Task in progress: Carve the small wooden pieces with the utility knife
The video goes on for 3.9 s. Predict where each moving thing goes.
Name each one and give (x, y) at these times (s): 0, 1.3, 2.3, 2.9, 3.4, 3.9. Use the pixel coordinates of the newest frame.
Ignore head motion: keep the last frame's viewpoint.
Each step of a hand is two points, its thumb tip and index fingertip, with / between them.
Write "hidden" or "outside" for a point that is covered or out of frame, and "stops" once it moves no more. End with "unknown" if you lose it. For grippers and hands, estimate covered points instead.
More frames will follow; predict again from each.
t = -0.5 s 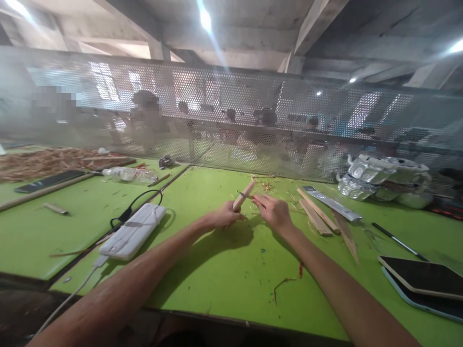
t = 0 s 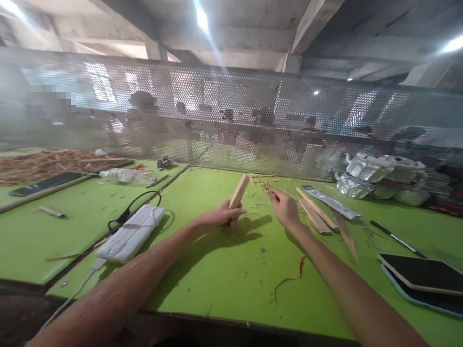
small flat wooden piece: (238, 196) (222, 209) (225, 212) (226, 214) stops
slim utility knife: (274, 196) (252, 218) (240, 228) stops
left hand: (248, 211)/(238, 212) (229, 177)/(223, 187) (244, 183)/(238, 203) (249, 184)/(238, 205) (251, 181)/(239, 203) (252, 182)/(241, 201)
right hand: (269, 191)/(265, 192) (238, 213)/(232, 215) (238, 228)/(239, 236) (244, 229)/(237, 231) (248, 232)/(240, 237) (245, 228)/(239, 229)

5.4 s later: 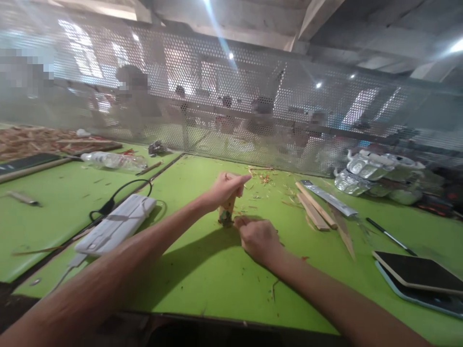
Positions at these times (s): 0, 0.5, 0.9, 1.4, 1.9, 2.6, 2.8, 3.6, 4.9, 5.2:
right hand: (244, 228)/(238, 224) (243, 227)/(238, 226) (240, 227)/(237, 227) (242, 224)/(238, 224) stops

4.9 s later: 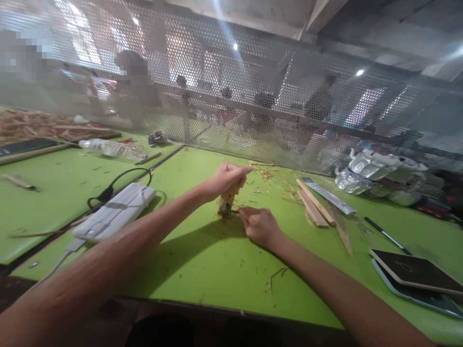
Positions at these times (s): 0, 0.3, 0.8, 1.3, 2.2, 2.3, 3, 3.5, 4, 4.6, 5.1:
right hand: (239, 214)/(238, 215) (240, 214)/(238, 216) (238, 212)/(236, 217) (238, 213)/(238, 220) (237, 213)/(237, 215) (236, 211)/(235, 211) (241, 208)/(234, 206) (241, 206)/(236, 205) (241, 208)/(236, 207) (244, 212)/(238, 211) (242, 207)/(235, 205)

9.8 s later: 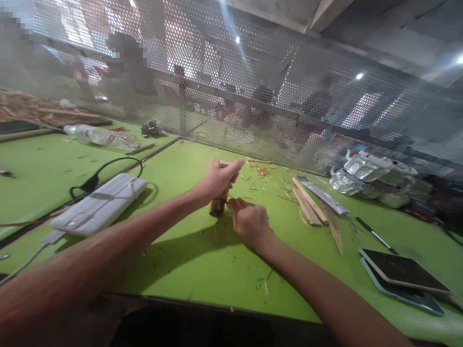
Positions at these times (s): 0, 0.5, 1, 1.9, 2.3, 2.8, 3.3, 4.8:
slim utility knife: (229, 202) (229, 203) (230, 204) (231, 203) (229, 205) (230, 207) (231, 206) (224, 211)
left hand: (245, 163)/(234, 181) (247, 164)/(232, 182) (247, 165)/(233, 182) (248, 162)/(233, 181) (248, 163)/(232, 182) (248, 165)/(233, 184) (246, 163)/(233, 185) (248, 171)/(230, 190)
right hand: (232, 205)/(229, 205) (230, 206)/(229, 206) (232, 208)/(230, 207) (234, 205)/(230, 205) (231, 208)/(230, 210) (229, 208)/(227, 208) (231, 206)/(231, 207) (221, 212)/(225, 213)

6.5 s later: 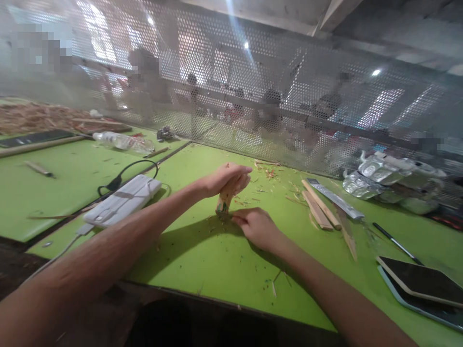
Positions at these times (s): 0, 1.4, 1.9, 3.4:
right hand: (234, 219)/(230, 226) (240, 213)/(234, 212) (239, 215)/(235, 216) (237, 217)/(234, 220)

